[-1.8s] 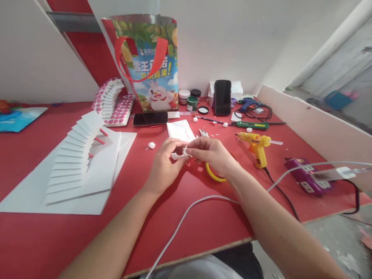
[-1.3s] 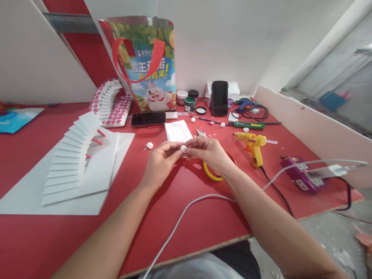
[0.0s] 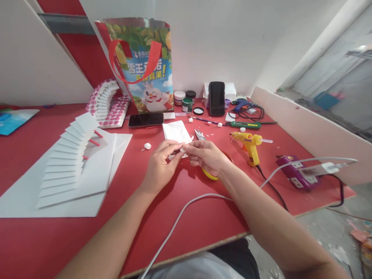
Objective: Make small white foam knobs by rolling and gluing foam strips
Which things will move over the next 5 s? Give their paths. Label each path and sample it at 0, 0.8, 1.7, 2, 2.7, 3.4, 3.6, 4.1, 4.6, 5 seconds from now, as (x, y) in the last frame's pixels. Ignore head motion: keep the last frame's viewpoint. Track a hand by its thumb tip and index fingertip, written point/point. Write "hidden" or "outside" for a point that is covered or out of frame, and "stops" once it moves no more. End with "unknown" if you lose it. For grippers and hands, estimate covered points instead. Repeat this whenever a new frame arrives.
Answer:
small white foam knob: (183, 148) (174, 144) (141, 144) stops
small white foam knob: (148, 146) (148, 146) (148, 146) (148, 146) (180, 150) (182, 148) (181, 147) (174, 146) (178, 145) (182, 150)
left hand: (185, 152)/(188, 148) (173, 142)/(177, 141) (139, 142)/(145, 139) (148, 145)/(148, 145) (177, 153)/(179, 149) (185, 154)/(181, 144) (184, 150)/(182, 146) (174, 145)/(175, 145) (177, 144)/(177, 143) (181, 151)/(182, 144)
right hand: (183, 147)/(187, 151) (188, 139)/(194, 145) (195, 138)/(200, 142) (194, 140)/(198, 143) (176, 154)/(179, 150) (181, 152)/(186, 147) (181, 151)/(184, 149) (186, 141)/(188, 147) (179, 150)/(182, 148) (182, 146)/(186, 151)

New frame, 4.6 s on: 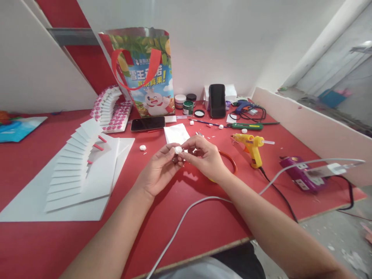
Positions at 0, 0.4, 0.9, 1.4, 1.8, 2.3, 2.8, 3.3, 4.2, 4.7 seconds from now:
scissors with yellow and red handles: (221, 156) (221, 156) (221, 156) (221, 156) (221, 156) (221, 156) (221, 156) (221, 156) (221, 156) (210, 153)
small white foam knob: (178, 150) (182, 154) (160, 141) (146, 137) (146, 142) (143, 142) (147, 143) (146, 145) (148, 137) (176, 147)
left hand: (178, 148)/(178, 146) (182, 154)/(183, 147) (159, 139)/(155, 138) (149, 137)/(149, 137) (147, 137)/(148, 140) (145, 142)/(141, 143) (147, 142)/(148, 142) (147, 144)/(153, 143) (149, 139)/(149, 138) (175, 150)/(176, 144)
right hand: (180, 153)/(183, 151) (183, 150)/(187, 154) (207, 129)/(211, 137) (211, 134)/(207, 132) (206, 134)/(204, 137) (203, 136)/(202, 139) (202, 137)/(201, 140) (202, 138)/(200, 141) (205, 136)/(205, 141) (218, 168)/(220, 159)

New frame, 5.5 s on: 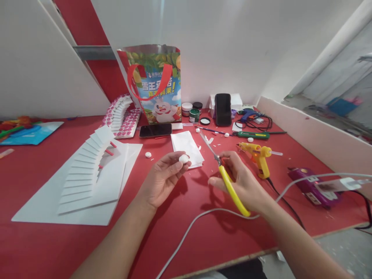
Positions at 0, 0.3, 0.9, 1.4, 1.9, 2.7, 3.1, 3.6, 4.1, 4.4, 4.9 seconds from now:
scissors with yellow and red handles: (223, 169) (210, 184) (209, 184) (209, 184) (216, 187) (225, 161) (223, 178) (214, 182) (213, 181) (226, 163) (219, 163)
small white foam knob: (184, 159) (187, 161) (187, 162) (186, 162) (197, 165) (191, 165) (192, 162) (193, 164) (193, 164) (192, 163) (188, 162)
left hand: (184, 163)/(182, 154) (188, 165)/(185, 158) (192, 167)/(185, 158) (193, 165)/(188, 162) (199, 167)/(193, 163) (193, 167)/(194, 162) (194, 166)/(193, 156) (198, 169)/(192, 161) (196, 167)/(192, 162) (194, 167)/(192, 160) (188, 163)/(189, 159)
right hand: (208, 177)/(219, 162) (196, 201)/(208, 172) (196, 195)/(204, 171) (200, 190)/(205, 172) (208, 189)/(212, 177) (217, 163)/(225, 159) (210, 191)/(220, 170) (202, 194)/(211, 173) (206, 184)/(211, 171) (221, 166)/(228, 163) (220, 169)/(224, 164)

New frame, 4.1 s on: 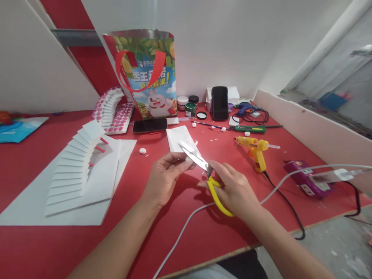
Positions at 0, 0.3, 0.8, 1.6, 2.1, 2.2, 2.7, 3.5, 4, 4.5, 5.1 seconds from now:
scissors with yellow and red handles: (210, 176) (223, 158) (215, 157) (209, 174) (209, 177) (208, 177) (225, 163) (220, 151) (221, 152) stops
small white foam knob: (189, 159) (189, 158) (184, 157) (186, 158) (186, 160) (185, 161) (187, 163) (148, 133) (147, 142) stops
left hand: (192, 162)/(189, 157) (191, 162)/(189, 155) (184, 158)/(186, 154) (183, 163)/(182, 155) (185, 164)/(183, 158) (184, 165)/(183, 160) (185, 163)/(186, 159) (153, 136)/(152, 132) (148, 144)/(149, 145) (145, 151)/(147, 141) (156, 166)/(156, 154)
right hand: (203, 179)/(208, 166) (218, 160)/(225, 158) (217, 164)/(222, 158) (201, 187)/(207, 165) (200, 185)/(206, 167) (201, 184)/(205, 167) (214, 167)/(220, 163) (212, 154)/(220, 150) stops

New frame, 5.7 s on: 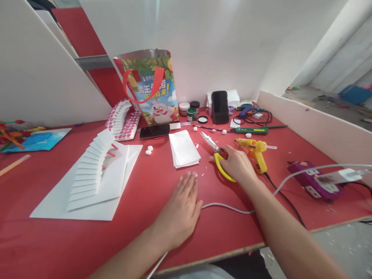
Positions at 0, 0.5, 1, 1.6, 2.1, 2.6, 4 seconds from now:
thin white sheet: (184, 148) (184, 148) (184, 148) (184, 148) (183, 147) (185, 146) (190, 177)
left hand: (203, 201)/(204, 179) (189, 164)/(192, 168) (168, 155)/(170, 146) (165, 153)/(165, 146) (169, 154)/(169, 148) (171, 153)/(170, 148) (182, 163)/(184, 165)
right hand: (215, 156)/(220, 152) (223, 156)/(228, 153) (192, 160)/(192, 152) (186, 163)/(187, 154) (185, 158)/(185, 160) (196, 146)/(195, 151) (207, 127)/(189, 148)

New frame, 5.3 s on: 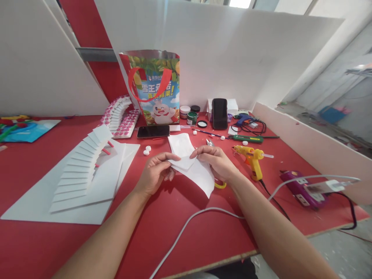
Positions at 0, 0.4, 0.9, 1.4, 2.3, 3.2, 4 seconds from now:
thin white sheet: (195, 171) (194, 171) (194, 172) (191, 170) (196, 182) (193, 166) (201, 184)
left hand: (173, 162)/(178, 160) (174, 158)/(177, 155) (178, 158)/(182, 156) (177, 156)/(180, 158) (177, 162)/(183, 162) (176, 161)/(180, 159) (184, 170)/(183, 170)
right hand: (197, 157)/(193, 157) (191, 158)/(191, 159) (187, 162)/(190, 161) (187, 167)/(194, 159) (184, 157)/(181, 166) (188, 165)/(185, 160) (179, 173)/(180, 181)

